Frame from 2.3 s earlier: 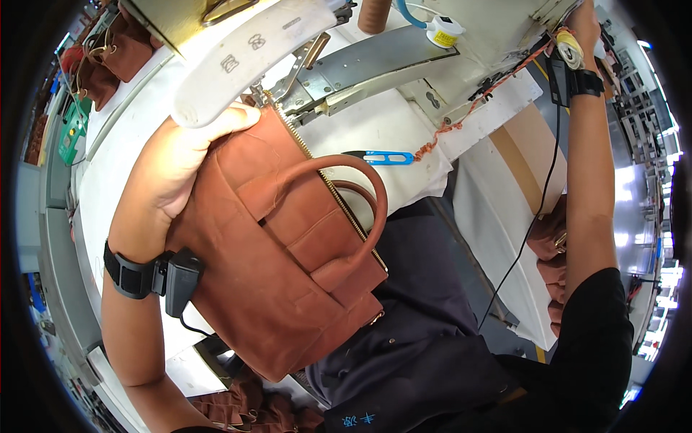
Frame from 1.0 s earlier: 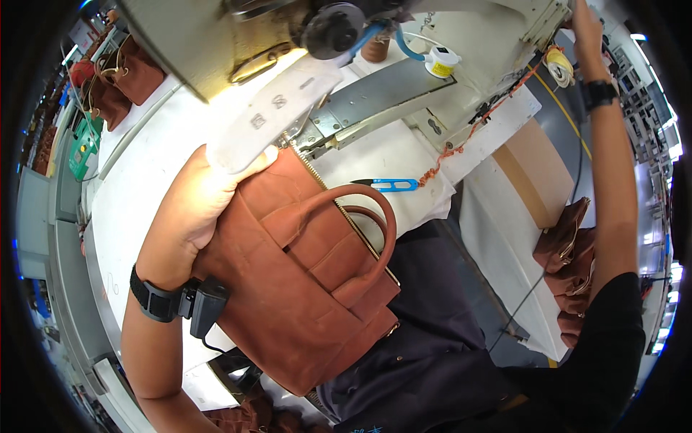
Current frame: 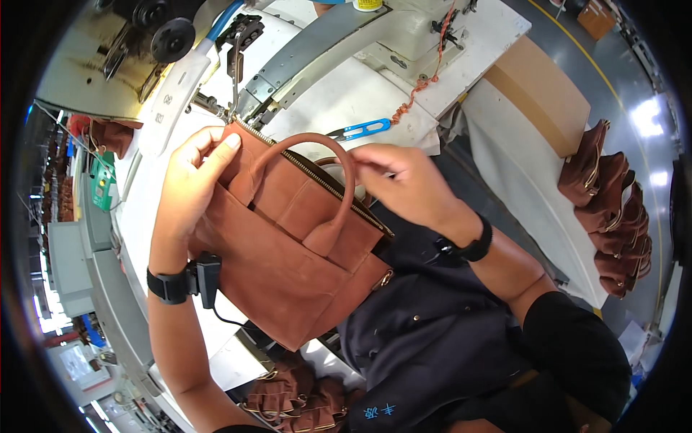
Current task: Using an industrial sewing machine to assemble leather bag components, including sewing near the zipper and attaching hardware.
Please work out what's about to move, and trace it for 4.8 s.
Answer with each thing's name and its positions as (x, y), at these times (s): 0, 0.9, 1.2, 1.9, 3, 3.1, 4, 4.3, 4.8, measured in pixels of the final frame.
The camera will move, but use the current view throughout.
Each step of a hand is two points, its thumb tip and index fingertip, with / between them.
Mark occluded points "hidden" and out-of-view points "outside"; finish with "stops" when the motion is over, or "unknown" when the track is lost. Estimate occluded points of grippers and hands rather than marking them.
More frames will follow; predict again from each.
brown leather handbag: (290, 236) (284, 228) (285, 232) (279, 232) (287, 236) (286, 237) (275, 230) (278, 231) (269, 226)
left hand: (231, 141)/(240, 141) (223, 135)/(242, 129) (225, 136)/(244, 137) (220, 135)/(233, 128) (216, 130)/(232, 133) (217, 130)/(233, 131) (218, 128)/(230, 126) (220, 130)/(231, 127) (207, 118)/(211, 112)
right hand: (356, 169)/(343, 163) (272, 155)/(263, 142) (260, 155)/(253, 153) (257, 156)/(256, 151) (271, 151)/(266, 152) (276, 158)/(267, 156) (290, 183)/(294, 191) (291, 188)/(298, 198) (285, 178)/(289, 188)

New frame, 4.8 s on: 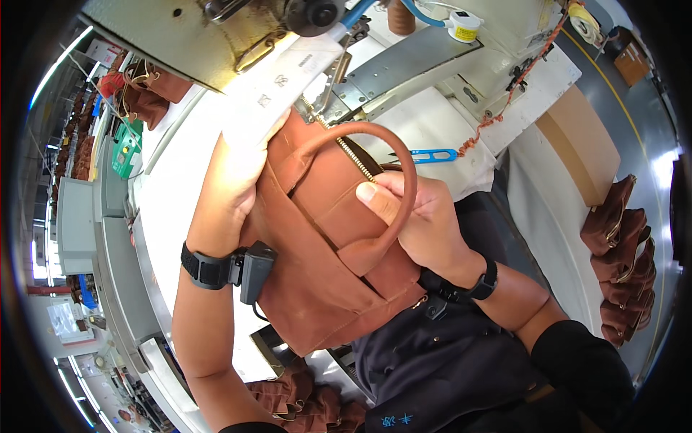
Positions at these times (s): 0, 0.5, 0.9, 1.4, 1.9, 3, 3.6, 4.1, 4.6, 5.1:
brown leather handbag: (327, 235) (322, 226) (319, 220) (325, 222) (288, 208) (323, 213) (328, 209) (321, 211) stops
left hand: (272, 107)/(277, 101) (282, 93)/(295, 82) (292, 99)/(304, 88) (281, 136)/(272, 106) (418, 232)/(424, 183) (394, 269)/(310, 196) (391, 239)/(317, 172) (365, 239)/(302, 177) (351, 263)/(313, 191) (341, 276)/(328, 228)
right hand: (360, 191)/(357, 200) (359, 173)/(356, 183) (365, 169)/(372, 186) (362, 175)/(373, 191) (353, 197)/(353, 172) (344, 172)/(357, 197) (331, 114)/(368, 141) (323, 86)/(336, 102) (331, 97)/(360, 110) (318, 92)/(337, 105)

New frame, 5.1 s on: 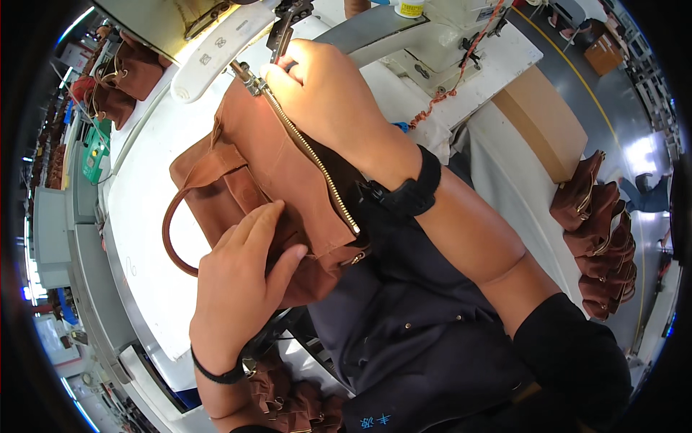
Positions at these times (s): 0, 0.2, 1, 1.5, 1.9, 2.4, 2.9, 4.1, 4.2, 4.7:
brown leather handbag: (268, 186) (277, 193) (286, 197) (292, 198) (287, 199) (282, 200) (287, 200) (293, 202) (288, 203) (276, 195)
left hand: (294, 250)/(279, 201) (225, 211)/(229, 157) (256, 110)/(271, 107) (238, 88)/(246, 77) (237, 93)/(237, 79) (216, 95)/(227, 101) (214, 107)/(214, 96) (338, 222)/(340, 211) (340, 227)/(342, 222) (340, 231)/(349, 230)
right hand: (268, 71)/(286, 83) (279, 119)/(295, 119) (284, 121)/(271, 113) (290, 143)/(289, 149) (292, 148)/(287, 157) (289, 144)/(289, 166) (291, 139)/(295, 164) (347, 192)/(354, 215) (350, 200)/(352, 221) (346, 194)/(353, 227)

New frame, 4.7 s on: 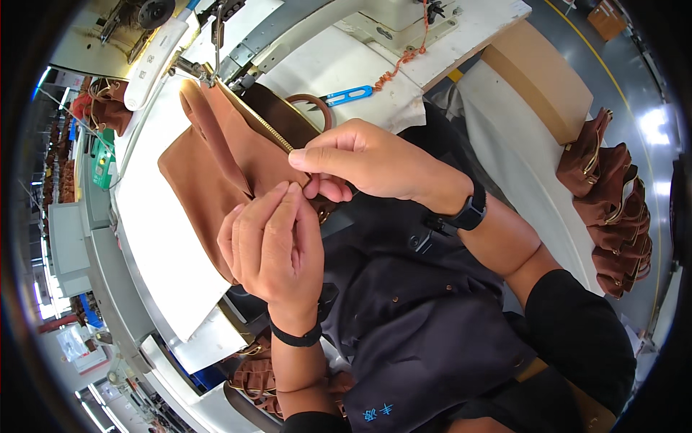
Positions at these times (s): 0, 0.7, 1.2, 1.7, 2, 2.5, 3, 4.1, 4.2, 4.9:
brown leather handbag: (227, 168) (236, 160) (234, 155) (228, 152) (227, 151) (225, 138) (218, 132) (217, 129) (215, 128) (198, 133)
left hand: (295, 197)/(296, 194) (295, 205)/(262, 167) (327, 229)/(236, 121) (330, 221)/(229, 125) (328, 225)/(228, 125) (317, 206)/(226, 109) (309, 183)/(219, 96) (285, 154)/(225, 100) (283, 154)/(222, 98) (261, 128)/(225, 97)
right hand: (291, 159)/(308, 192) (281, 173)/(287, 198) (289, 176)/(299, 202) (293, 190)/(305, 210) (289, 184)/(304, 206) (281, 167)/(302, 190) (269, 145)/(287, 168) (252, 124)/(265, 146) (250, 123)/(263, 144) (233, 110)/(239, 130)

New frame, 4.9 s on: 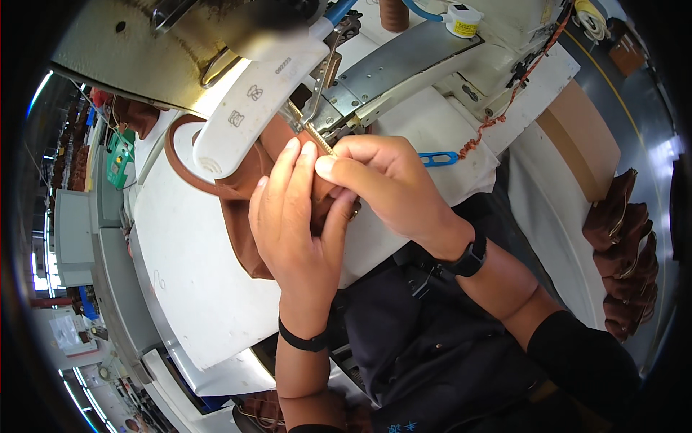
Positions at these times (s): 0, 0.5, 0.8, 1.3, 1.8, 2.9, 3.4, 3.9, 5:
brown leather handbag: (270, 186) (260, 185) (252, 176) (254, 165) (243, 176) (250, 183) (243, 190) (239, 187) (242, 181)
left hand: (346, 189)/(310, 147) (341, 169)/(297, 134) (339, 167)/(296, 137) (357, 167)/(297, 140) (315, 178)/(301, 160) (310, 178)/(305, 158) (308, 170)/(302, 146) (305, 157)/(298, 141) (296, 148)/(294, 134)
right hand: (323, 167)/(327, 193) (316, 140)/(313, 161) (321, 132)/(317, 150) (329, 129)/(328, 149) (312, 134)/(320, 161) (321, 154)/(317, 174) (316, 141)/(315, 162) (319, 136)/(312, 158) (310, 102)/(319, 121)

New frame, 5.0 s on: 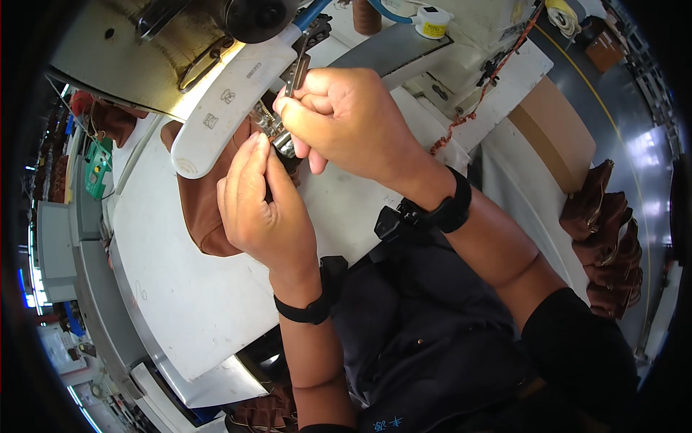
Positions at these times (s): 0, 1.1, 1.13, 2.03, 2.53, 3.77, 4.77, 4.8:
brown leather handbag: (216, 186) (219, 180) (220, 179) (217, 174) (239, 192) (282, 241) (298, 254) (295, 256)
metal swing-arm sewing guide: (296, 71) (291, 68) (291, 67) (295, 69) (295, 69) (293, 67) (308, 79) (308, 79)
left hand: (269, 152)/(266, 138) (261, 152)/(261, 139) (260, 152)/(260, 140) (252, 155)/(252, 131) (241, 117)/(251, 111) (252, 139)/(256, 150) (255, 147)/(270, 140) (254, 151)/(270, 142)
right hand: (281, 106)/(289, 125) (283, 104)/(298, 125) (283, 104)/(297, 126) (298, 118)/(293, 117) (277, 197)/(272, 186) (278, 106)/(301, 128) unknown

